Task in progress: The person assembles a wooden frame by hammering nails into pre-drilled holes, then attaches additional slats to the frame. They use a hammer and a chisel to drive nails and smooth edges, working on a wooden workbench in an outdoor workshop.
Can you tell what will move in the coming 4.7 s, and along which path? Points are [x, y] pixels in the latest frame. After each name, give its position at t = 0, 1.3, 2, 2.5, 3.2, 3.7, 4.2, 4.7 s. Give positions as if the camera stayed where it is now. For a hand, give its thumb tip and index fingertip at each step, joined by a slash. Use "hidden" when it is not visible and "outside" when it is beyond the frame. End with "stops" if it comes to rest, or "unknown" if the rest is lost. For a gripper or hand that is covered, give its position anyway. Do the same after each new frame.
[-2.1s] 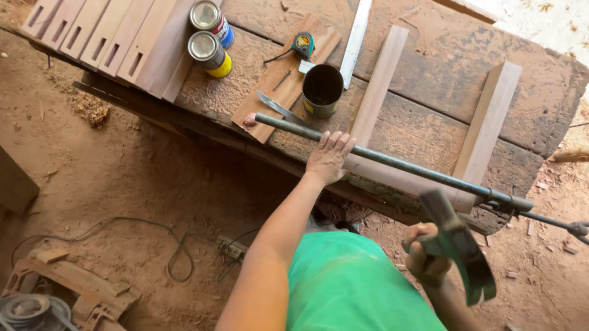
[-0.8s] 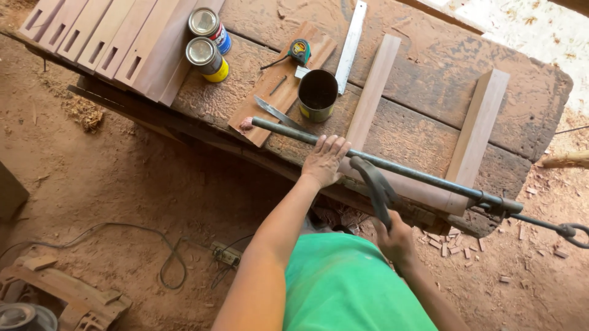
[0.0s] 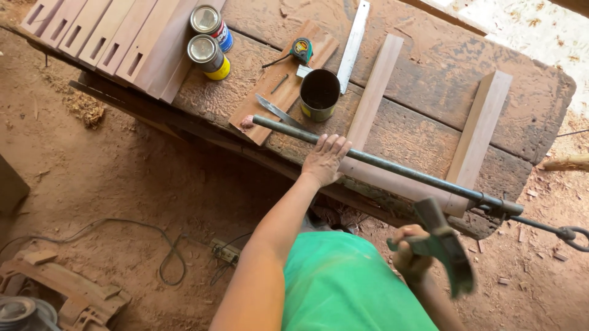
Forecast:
claw hammer: [433, 246] [384, 211] [370, 330] [421, 255] [500, 138] [479, 143] stops
long metal pipe clamp: [416, 176] [416, 176] [416, 176] [416, 176] [416, 176] [416, 176] [408, 188] [420, 189]
left hand: [341, 177]/[348, 142] [337, 171]/[347, 140] [372, 201]/[384, 163] [412, 196]/[402, 177] [407, 202]/[407, 174] [420, 201]/[418, 179] [424, 196]/[419, 190] [420, 194]/[415, 188]
right hand: [401, 235]/[402, 230] [380, 231]/[383, 235] [376, 318]/[367, 318] unknown

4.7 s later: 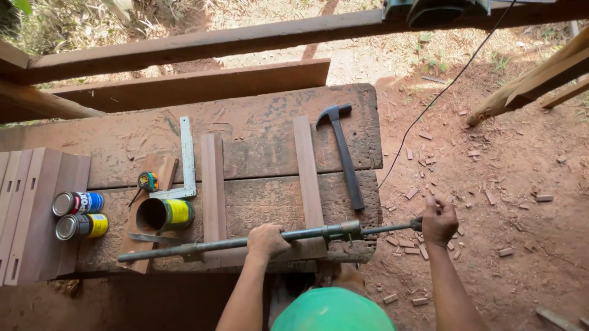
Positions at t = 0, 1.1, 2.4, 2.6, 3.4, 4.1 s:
long metal pipe clamp: [285, 237] [264, 251] [250, 252] [261, 257] [265, 252] [250, 256]
left hand: [285, 243]/[284, 237] [231, 250]/[227, 251] [235, 251]/[238, 256] [236, 253]/[240, 254] [243, 248]/[238, 252] [243, 252]/[247, 252]
right hand: [430, 200]/[436, 199] [406, 215]/[428, 216] [328, 245]/[319, 226] [388, 233]/[382, 218] [383, 236]/[375, 224] [329, 242]/[326, 226]

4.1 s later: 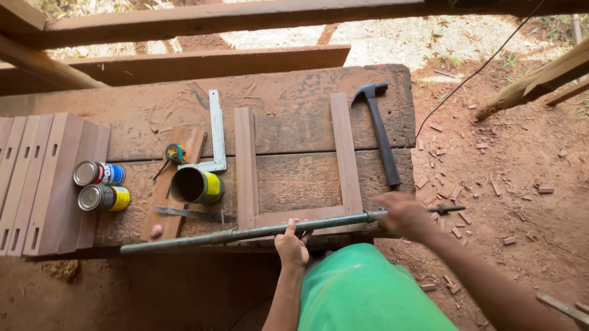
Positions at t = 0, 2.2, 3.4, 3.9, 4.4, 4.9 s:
claw hammer: [381, 134] [381, 134] [399, 207] [380, 266] [365, 263] hidden
long metal pipe clamp: [299, 227] [402, 52] [360, 114] stops
left hand: [290, 223]/[293, 224] [267, 285]/[267, 286] [243, 246]/[241, 242] [236, 232]/[237, 227] [180, 220]/[181, 218] [105, 193]/[108, 191]
right hand: [381, 216]/[377, 201] [393, 136]/[401, 128] [386, 215]/[389, 214] [358, 281]/[362, 276] [355, 283]/[358, 285] unknown

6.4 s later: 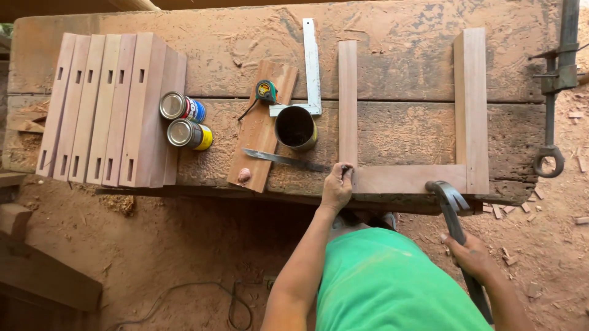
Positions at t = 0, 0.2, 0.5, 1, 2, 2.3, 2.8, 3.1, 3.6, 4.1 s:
claw hammer: [457, 232] [457, 230] [459, 230] [460, 229] [445, 232] [398, 200] [435, 214] [436, 216] [429, 203] [403, 201]
right hand: [444, 238]/[442, 239] [445, 238]/[443, 238] [446, 236]/[445, 240] [446, 236]/[445, 238] [426, 239]/[422, 223] [406, 220]/[407, 209] [437, 236]/[435, 231] [438, 239]/[437, 236] [423, 226]/[423, 213] [410, 225]/[412, 212]

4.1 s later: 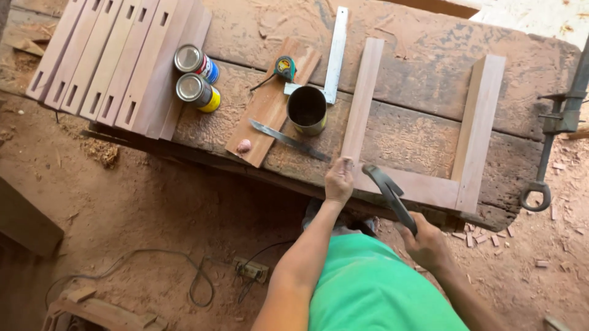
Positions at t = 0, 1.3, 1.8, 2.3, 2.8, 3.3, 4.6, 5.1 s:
claw hammer: [399, 208] [412, 220] [413, 220] [455, 271] [420, 225] [423, 229] stops
small metal nail punch: [347, 163] [345, 176] [350, 179] [349, 179] [333, 172] [346, 187] [339, 172] [345, 172]
left hand: [346, 168]/[351, 162] [347, 177]/[348, 172] [348, 181]/[352, 173] [349, 180]/[351, 173] [338, 171]/[340, 169] [346, 196]/[347, 179] [343, 174]/[345, 169] [349, 173]/[350, 169]
right hand: [401, 232]/[405, 220] [411, 236]/[413, 240] [411, 236]/[412, 239] [432, 262]/[429, 251] [418, 237]/[419, 235] [421, 243]/[422, 237] [420, 242]/[421, 245] [421, 242]/[421, 246]

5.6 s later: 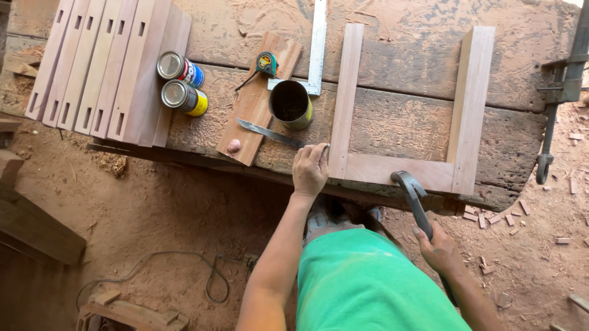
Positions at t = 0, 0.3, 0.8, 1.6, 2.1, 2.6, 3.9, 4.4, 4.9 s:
claw hammer: [421, 217] [421, 217] [437, 241] [482, 278] [481, 275] [479, 273] [492, 264] [492, 269] [494, 260]
small metal nail punch: [325, 152] [327, 162] [377, 172] [452, 178] [452, 177] [453, 177] [451, 178] [452, 180] [459, 188]
left hand: [324, 153]/[325, 144] [333, 164]/[335, 158] [382, 177]/[384, 170] [456, 183]/[457, 179] [455, 182]/[455, 180] [456, 183]/[456, 180] [454, 181]/[456, 177] [454, 183]/[457, 178] [458, 189]/[464, 184]
right hand: [418, 228]/[420, 234] [419, 230]/[420, 235] [433, 254]/[428, 247] [474, 292]/[466, 288] [475, 290]/[469, 285] [473, 289]/[467, 283] [485, 276]/[477, 273] [485, 283]/[478, 276] [487, 275]/[485, 265]

